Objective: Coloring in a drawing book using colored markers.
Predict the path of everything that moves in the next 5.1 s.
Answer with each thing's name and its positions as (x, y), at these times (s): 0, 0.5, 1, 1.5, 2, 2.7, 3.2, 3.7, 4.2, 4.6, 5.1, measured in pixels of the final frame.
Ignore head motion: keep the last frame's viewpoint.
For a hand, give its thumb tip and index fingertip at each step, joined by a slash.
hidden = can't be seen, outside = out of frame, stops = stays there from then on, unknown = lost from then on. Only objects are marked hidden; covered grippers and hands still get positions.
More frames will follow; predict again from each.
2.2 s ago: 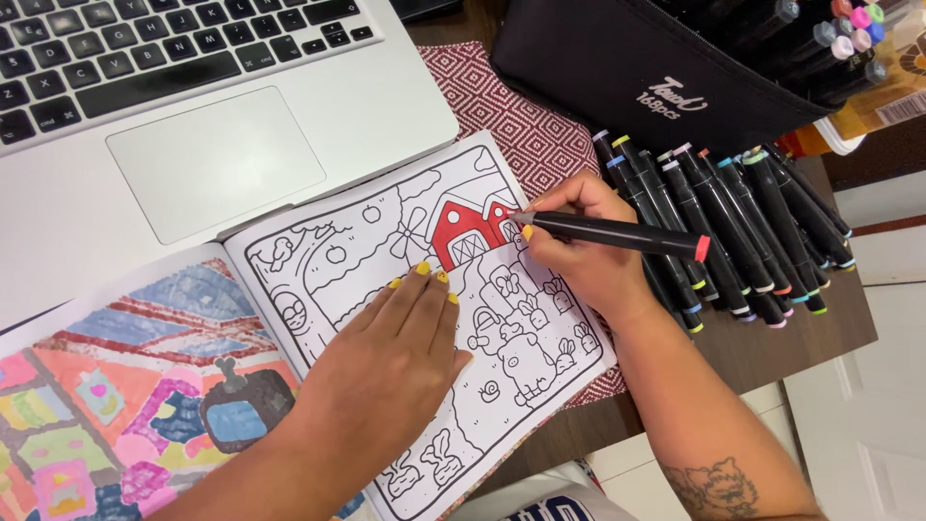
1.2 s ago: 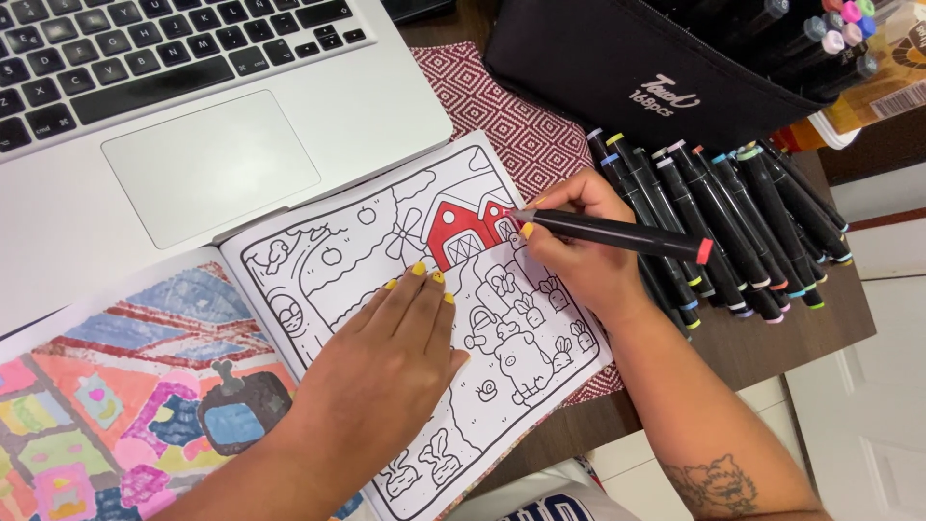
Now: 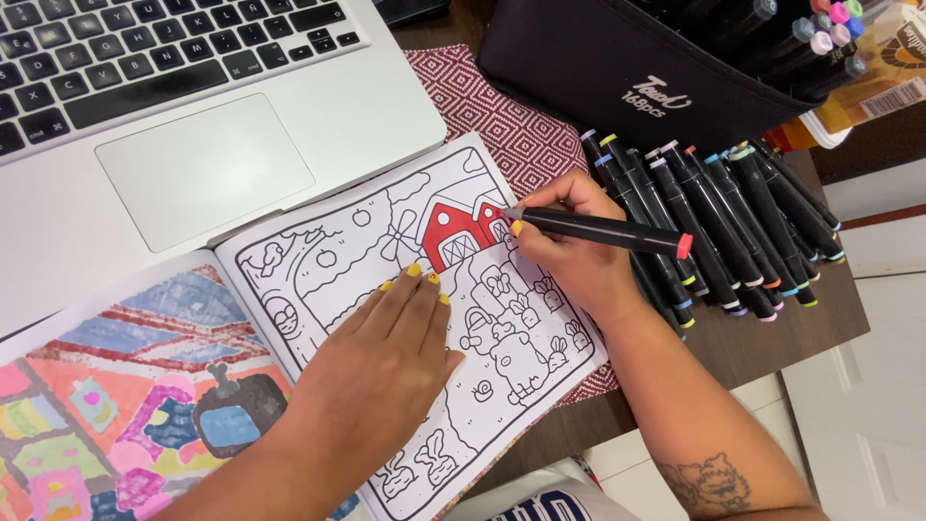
black marker with red end: (600, 230) (602, 231) (611, 231) (605, 230) (606, 230) (607, 227) (612, 226) (617, 223) stops
right hand: (518, 225)/(532, 210) (519, 229)/(531, 212) (528, 222)/(542, 207) (519, 227)/(535, 211) (518, 226)/(535, 212) (523, 225)/(541, 210) (529, 225)/(547, 210) (531, 227)/(548, 213) (533, 230)/(548, 219) stops

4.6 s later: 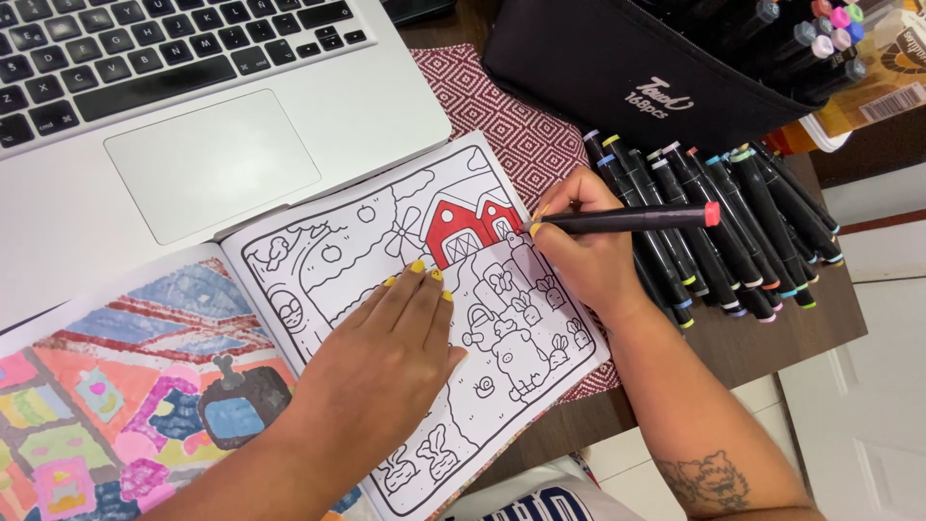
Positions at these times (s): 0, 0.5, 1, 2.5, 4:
black marker with red end: (625, 220) (624, 218) (606, 224) (708, 478) outside
black cap of red marker: hidden hidden hidden (471, 445) outside
left hand: (458, 352)/(439, 295) (458, 352)/(439, 296) (457, 354)/(437, 296) (434, 476)/(457, 436) outside
right hand: (537, 228)/(554, 218) (538, 228)/(556, 220) (526, 222)/(541, 206) (764, 492)/(585, 382) outside/(527, 492)

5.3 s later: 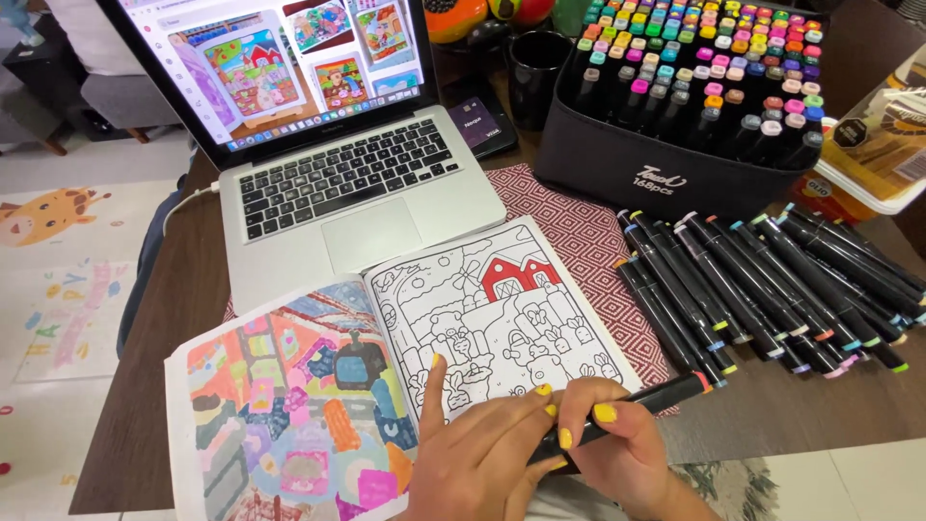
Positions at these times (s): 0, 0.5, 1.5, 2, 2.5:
black marker with red end: (625, 412) (585, 401) (585, 440) (715, 268) (706, 272)
black cap of red marker: (547, 449) (509, 426) (520, 451) hidden hidden
left hand: (556, 459)/(543, 416) (520, 443)/(516, 410) (537, 477)/(502, 438) (508, 423)/(480, 339) (515, 425)/(490, 345)
right hand: (610, 409)/(578, 438) (605, 414)/(549, 361) (631, 464)/(608, 414) (731, 317)/(734, 272) (709, 313)/(727, 273)

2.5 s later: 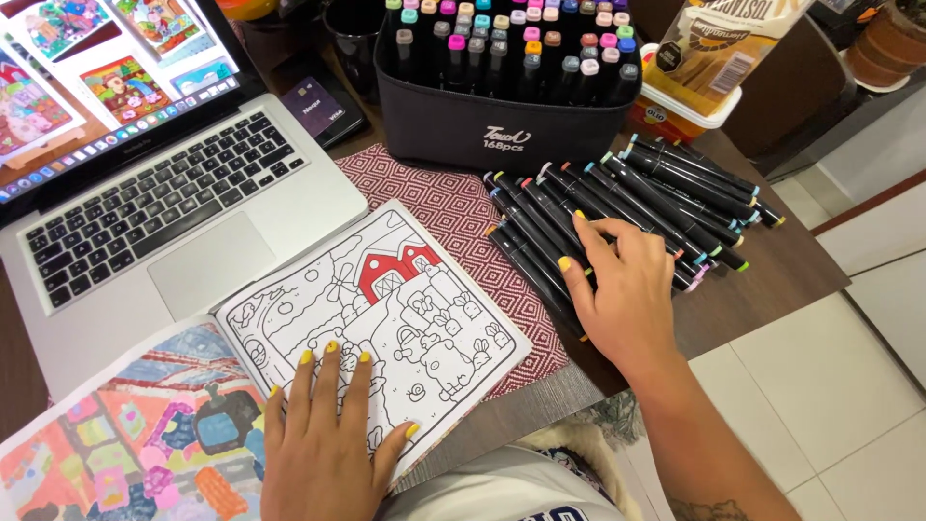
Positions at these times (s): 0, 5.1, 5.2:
right hand: (569, 263)/(576, 220) (623, 429)/(609, 418) (631, 446)/(613, 432)

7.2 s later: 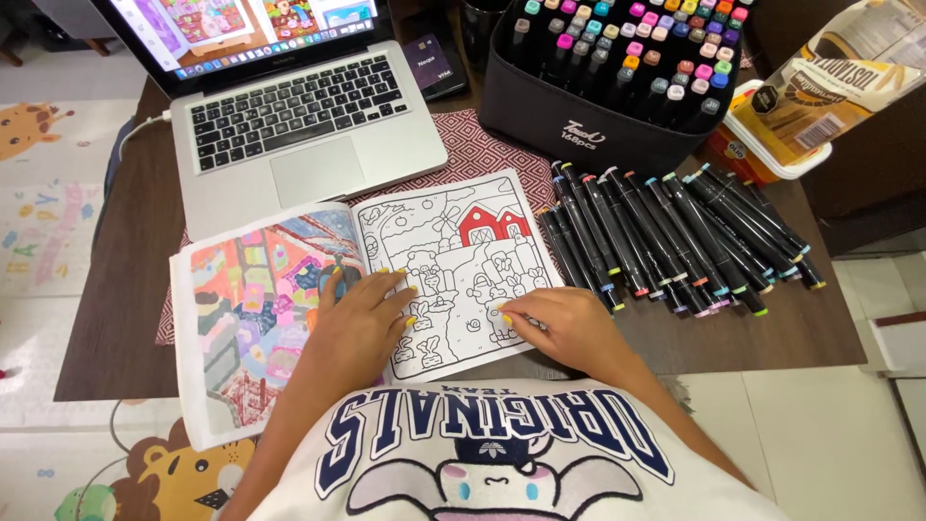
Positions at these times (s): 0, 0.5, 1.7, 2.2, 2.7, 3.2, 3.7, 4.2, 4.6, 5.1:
black marker with gray end: hidden hidden hidden hidden hidden hidden hidden hidden (642, 56) (671, 2)
left hand: (407, 321)/(412, 294) (406, 316)/(413, 290) (449, 232)/(457, 207) (437, 214)/(448, 204) (433, 221)/(445, 207) (442, 205)/(461, 171) (531, 56)/outside (535, 98)/(533, 13) (545, 101)/(543, 15) (538, 106)/(532, 11)
right hand: (509, 318)/(506, 310) (508, 306)/(505, 299) (487, 258)/(490, 252) (504, 227)/(507, 217) (632, 72)/(638, 35) (645, 112)/(661, 57) (665, 120)/(677, 64) (651, 108)/(662, 70) (636, 93)/(631, 67) outside

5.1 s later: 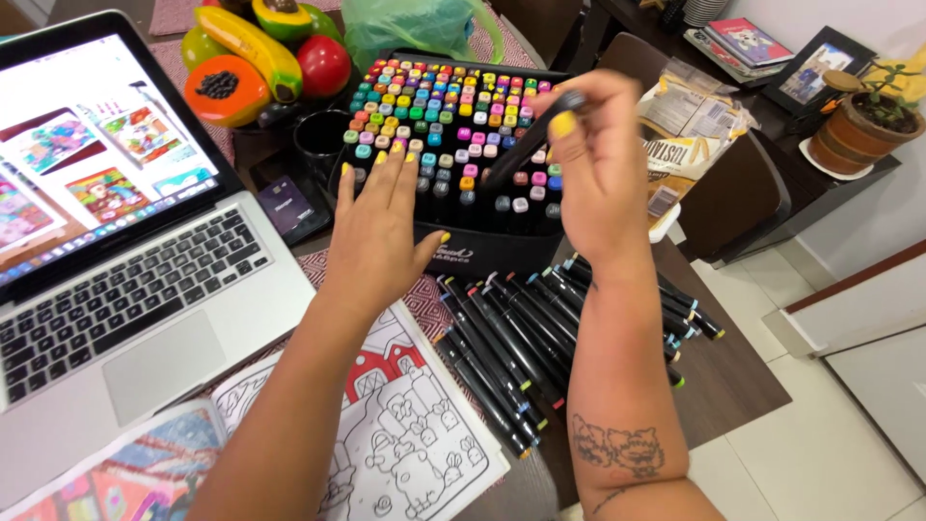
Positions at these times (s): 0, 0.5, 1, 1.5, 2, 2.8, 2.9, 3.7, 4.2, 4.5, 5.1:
black marker with gray end: (532, 140) (456, 270) (446, 358) (479, 356) (515, 341) (466, 356) (471, 354) (477, 333) (465, 332) (461, 331) (456, 331)
open coloring book: (268, 460) (268, 460) (268, 460) (268, 460) (268, 460) (318, 496) (320, 494) (321, 518) (312, 513) stops
black cap of gray marker: (493, 179) (422, 306) (410, 385) (420, 383) (359, 365) (343, 371) (341, 371) (314, 381) (316, 379) hidden hidden
left hand: (440, 237)/(408, 156) (436, 319)/(428, 269) (416, 401)/(416, 384) (428, 399)/(423, 372) (389, 401)/(380, 363) (406, 426)/(374, 348) (406, 428)/(375, 350) (410, 417)/(358, 352) (408, 412)/(356, 346) (405, 414)/(375, 367) (394, 410)/(378, 366)
right hand: (562, 117)/(566, 98) (482, 250)/(488, 225) (423, 369)/(422, 357) (459, 360)/(452, 356) (469, 347)/(476, 333) (417, 365)/(417, 351) (422, 364)/(422, 349) (429, 344)/(429, 330) (421, 343)/(425, 330) (418, 347)/(421, 333) (417, 349)/(417, 335)

